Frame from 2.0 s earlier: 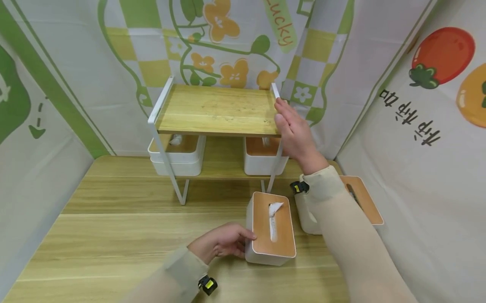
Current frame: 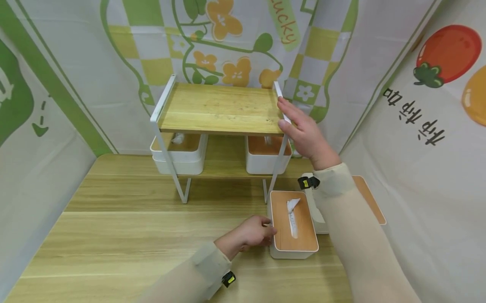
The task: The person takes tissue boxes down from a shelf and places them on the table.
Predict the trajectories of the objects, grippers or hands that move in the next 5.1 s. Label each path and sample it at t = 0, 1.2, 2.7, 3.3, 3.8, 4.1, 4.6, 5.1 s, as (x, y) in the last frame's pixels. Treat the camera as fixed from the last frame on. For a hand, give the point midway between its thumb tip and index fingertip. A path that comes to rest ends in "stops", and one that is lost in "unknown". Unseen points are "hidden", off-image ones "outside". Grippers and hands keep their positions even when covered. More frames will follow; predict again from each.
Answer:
white tissue box with orange-brown wooden lid: (268, 151) (271, 151) (248, 154) (245, 158) (244, 161) stops
left hand: (267, 225) (259, 159) (243, 163) (239, 169) (237, 173) (229, 161) (217, 169) (216, 170)

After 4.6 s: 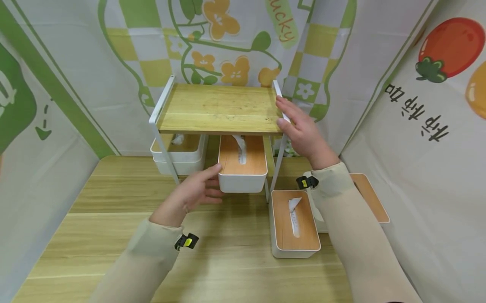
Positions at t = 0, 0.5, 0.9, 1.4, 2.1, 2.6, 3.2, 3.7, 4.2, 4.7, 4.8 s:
white tissue box with orange-brown wooden lid: (243, 160) (241, 162) (241, 165) (242, 166) (242, 168) (239, 172) (232, 186) (229, 206) (224, 222) stops
left hand: (217, 169) (216, 170) (217, 170) (218, 170) (218, 172) (216, 178) (210, 193) (206, 211) (204, 226) (205, 223) (204, 220)

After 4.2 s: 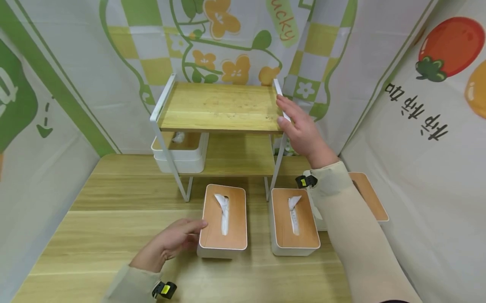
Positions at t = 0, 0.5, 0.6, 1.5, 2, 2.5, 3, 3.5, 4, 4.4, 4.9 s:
white tissue box with orange-brown wooden lid: (224, 220) (224, 220) (224, 220) (243, 220) (250, 221) stops
left hand: (204, 224) (205, 221) (204, 219) (220, 214) (227, 215) (230, 217) (231, 217) (192, 198) (137, 158) (142, 138) (154, 138)

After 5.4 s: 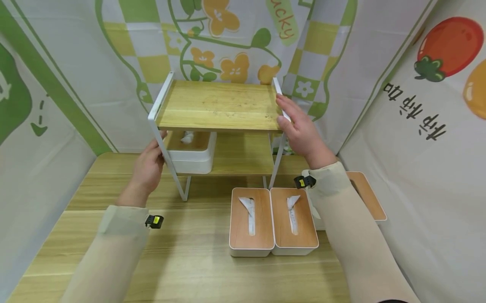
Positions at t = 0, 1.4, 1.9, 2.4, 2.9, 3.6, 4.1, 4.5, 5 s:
white tissue box with pale bamboo lid: (190, 148) (195, 148) (195, 148) (198, 151) (200, 154) (201, 160) stops
left hand: (160, 138) (196, 153) (208, 150) (214, 155) (216, 159) (219, 166) (217, 168) (216, 168) (179, 161)

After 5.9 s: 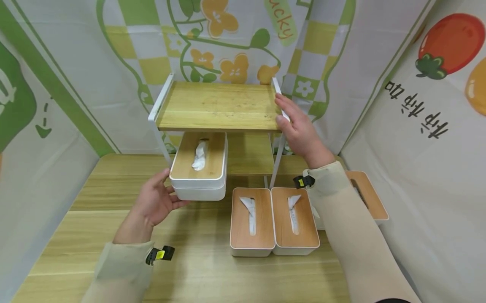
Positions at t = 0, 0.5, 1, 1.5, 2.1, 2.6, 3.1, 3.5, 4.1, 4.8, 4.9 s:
white tissue box with pale bamboo lid: (199, 163) (199, 164) (197, 170) (195, 179) (184, 202) (186, 218) (192, 220) (196, 222) (202, 220) (206, 220) (206, 221)
left hand: (170, 166) (170, 168) (168, 175) (167, 186) (154, 208) (156, 222) (165, 223) (170, 225) (177, 226) (180, 223) (181, 223)

